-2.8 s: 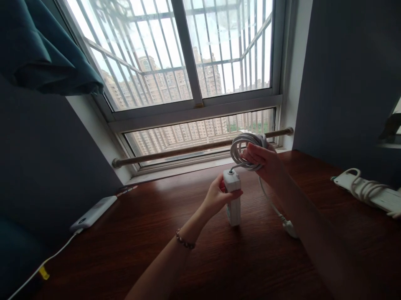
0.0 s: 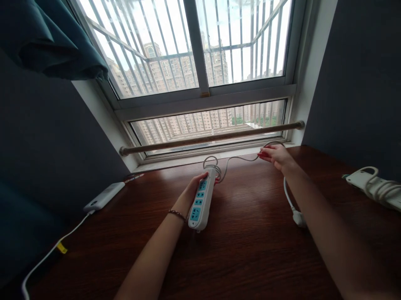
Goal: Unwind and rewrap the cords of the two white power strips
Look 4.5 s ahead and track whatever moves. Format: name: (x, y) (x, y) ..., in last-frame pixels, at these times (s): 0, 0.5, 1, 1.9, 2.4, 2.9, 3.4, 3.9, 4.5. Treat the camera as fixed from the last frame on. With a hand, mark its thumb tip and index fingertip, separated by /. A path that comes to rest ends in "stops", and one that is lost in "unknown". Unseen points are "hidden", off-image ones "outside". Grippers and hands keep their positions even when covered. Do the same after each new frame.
white power strip with blue sockets and cord: (202, 199) (187, 190) (171, 201) (113, 201) (58, 208) (114, 210) (160, 222) (143, 216) (152, 212)
left hand: (208, 174)/(216, 180) (195, 161)/(190, 153) (185, 155)/(183, 144) (139, 148)/(159, 146) (104, 153)/(105, 145) (129, 146)/(153, 140) (184, 165)/(197, 152) (170, 157)/(188, 155) (157, 154)/(176, 141)
right hand: (261, 150)/(263, 149) (253, 161)/(255, 161) (208, 189)/(203, 179) (248, 154)/(251, 156) (254, 160)/(251, 158) (243, 161)/(241, 160) (214, 181)/(213, 169) (238, 168)/(240, 164) (230, 172)/(225, 170)

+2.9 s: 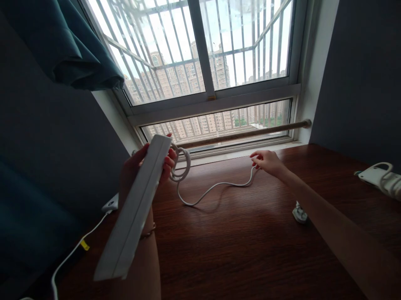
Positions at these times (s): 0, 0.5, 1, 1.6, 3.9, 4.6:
white power strip with blue sockets and cord: (138, 204) (181, 213) (162, 210) (171, 206) (140, 211) (196, 192)
left hand: (152, 146)/(170, 140) (201, 161)/(211, 150) (187, 155)/(202, 153) (178, 151)/(192, 141) unknown
right hand: (252, 160)/(250, 159) (227, 177)/(225, 166) (247, 166)/(248, 162) (240, 170)/(235, 169) (249, 162)/(247, 164) (216, 208)/(215, 200)

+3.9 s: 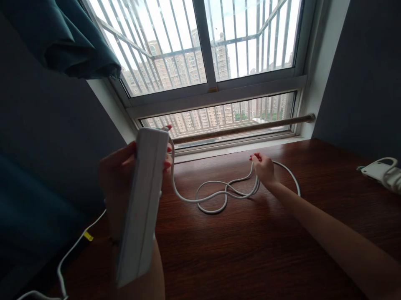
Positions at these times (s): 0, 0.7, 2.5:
white power strip with blue sockets and cord: (143, 203) (200, 185) (227, 154)
right hand: (252, 156)/(250, 157) (220, 200)/(218, 193) unknown

